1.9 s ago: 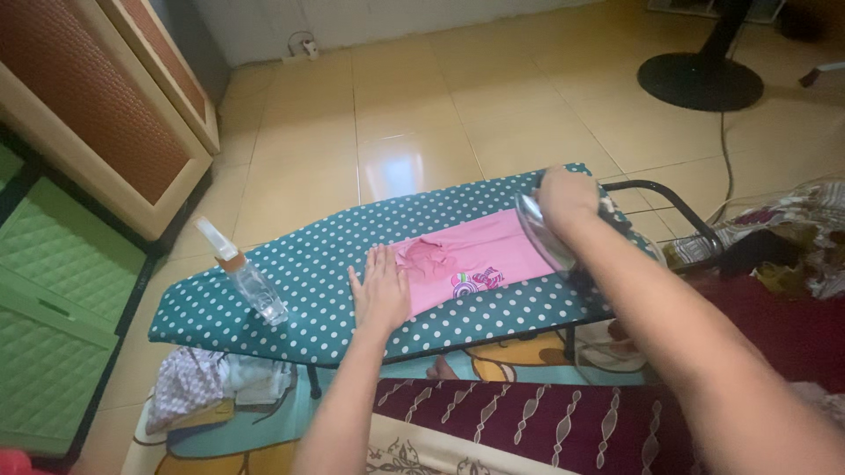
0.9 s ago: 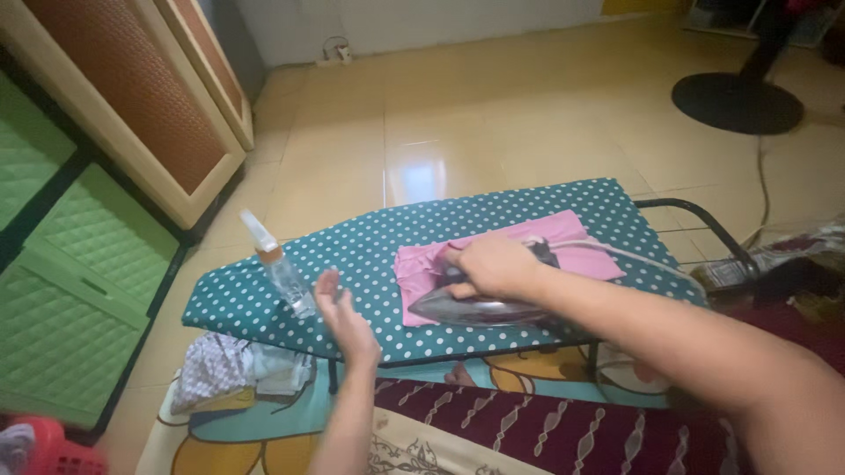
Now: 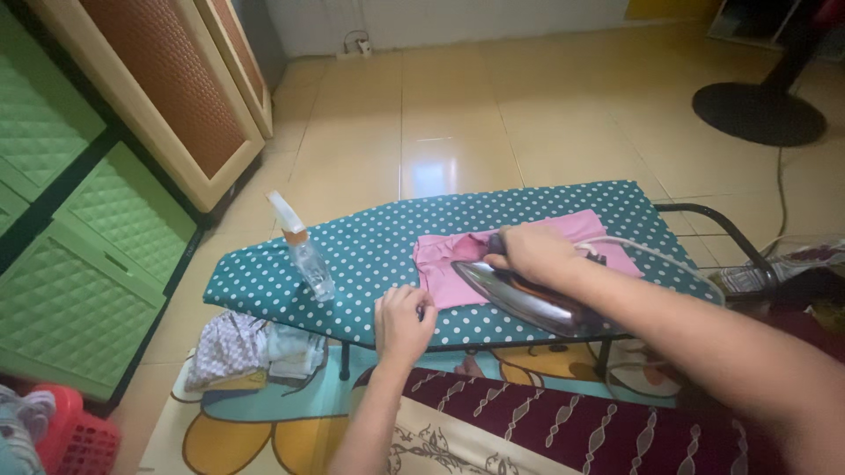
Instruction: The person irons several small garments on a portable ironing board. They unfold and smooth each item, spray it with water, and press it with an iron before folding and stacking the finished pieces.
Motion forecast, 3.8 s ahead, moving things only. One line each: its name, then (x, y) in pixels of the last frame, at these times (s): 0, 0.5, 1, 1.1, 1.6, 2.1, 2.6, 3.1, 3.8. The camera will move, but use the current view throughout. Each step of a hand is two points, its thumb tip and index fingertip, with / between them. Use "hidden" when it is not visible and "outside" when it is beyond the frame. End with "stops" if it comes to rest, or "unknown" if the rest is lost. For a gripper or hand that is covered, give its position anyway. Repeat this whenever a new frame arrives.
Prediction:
clothes iron: (535, 293) (510, 252) (524, 259) (526, 257) (584, 253) (718, 240) (729, 251) (640, 237) (628, 243)
small pink shirt: (488, 264) (470, 274) (475, 274) (476, 274) (501, 268) (556, 247) (594, 236) (575, 247) (570, 253)
left hand: (431, 306)/(428, 307) (426, 277)/(421, 263) (423, 278)/(418, 265) (424, 275)/(420, 267) (437, 276)/(416, 273) (503, 211)/(495, 209) (589, 271)/(578, 232) (560, 286)/(556, 277) (559, 284)/(527, 240)
right hand: (485, 261)/(508, 247) (474, 214)/(495, 206) (487, 240)/(507, 223) (492, 233)/(515, 220) (551, 215)/(575, 205) (685, 188)/(723, 186) (695, 205)/(732, 199) (607, 196)/(636, 186) (598, 207)/(626, 202)

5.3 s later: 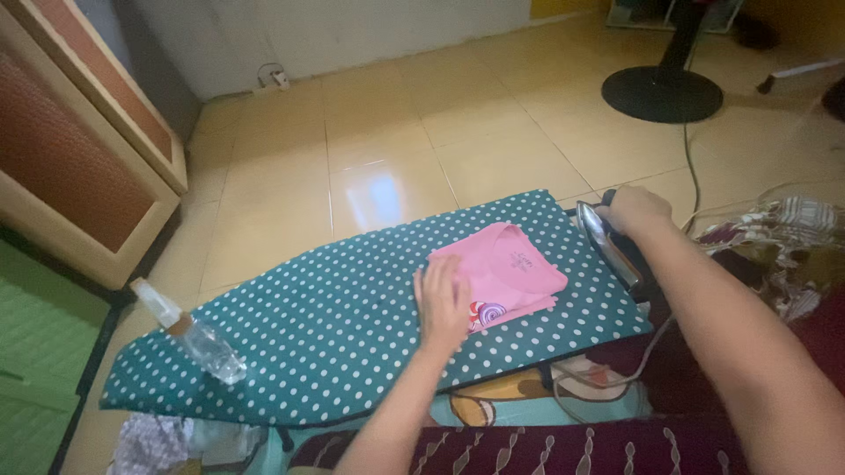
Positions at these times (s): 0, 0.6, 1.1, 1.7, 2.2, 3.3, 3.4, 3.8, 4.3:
clothes iron: (618, 245) (645, 258) stops
small pink shirt: (499, 274) (496, 290) (420, 363) outside outside (119, 463) stops
left hand: (467, 283)/(463, 259) (443, 295)/(447, 282) (402, 399)/(397, 375) outside outside outside outside outside (470, 340)/(454, 286)
right hand: (590, 213)/(611, 207) (499, 325)/(521, 300) (451, 389)/(431, 345) outside outside outside outside (297, 397)/(290, 378) (643, 376)/(614, 344)

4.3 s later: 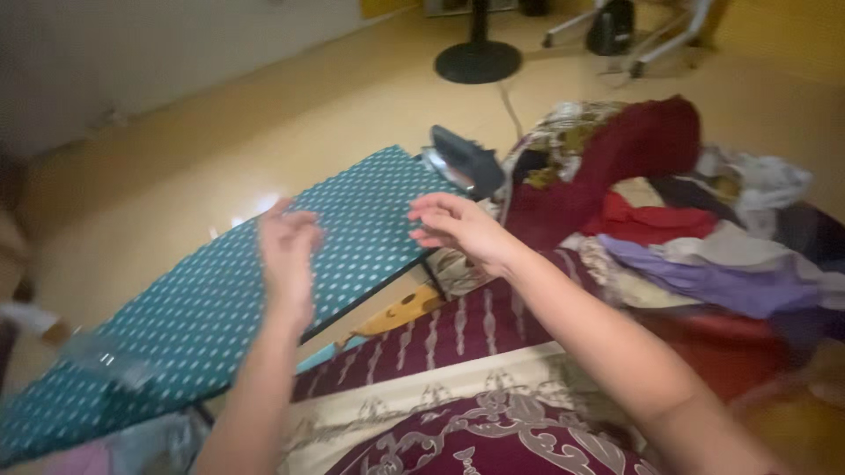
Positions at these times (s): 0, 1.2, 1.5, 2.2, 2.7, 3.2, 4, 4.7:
red shorts: (647, 220) (631, 150) (552, 190) (296, 211) (264, 267) (287, 268) (284, 271) (263, 264)
left hand: (312, 233)/(291, 201) (578, 176)/(570, 148) (491, 190)/(485, 169) (255, 176)/(231, 169) (191, 292)/(196, 283) (290, 292)/(253, 268) (307, 288)/(259, 268) (303, 310)/(300, 277)
right hand: (425, 213)/(413, 206) (619, 92)/(589, 86) (578, 99)/(552, 99) (344, 150)/(337, 127) (330, 278)/(311, 269) (362, 227)/(369, 224) (395, 251)/(409, 247) (361, 204)/(355, 218)

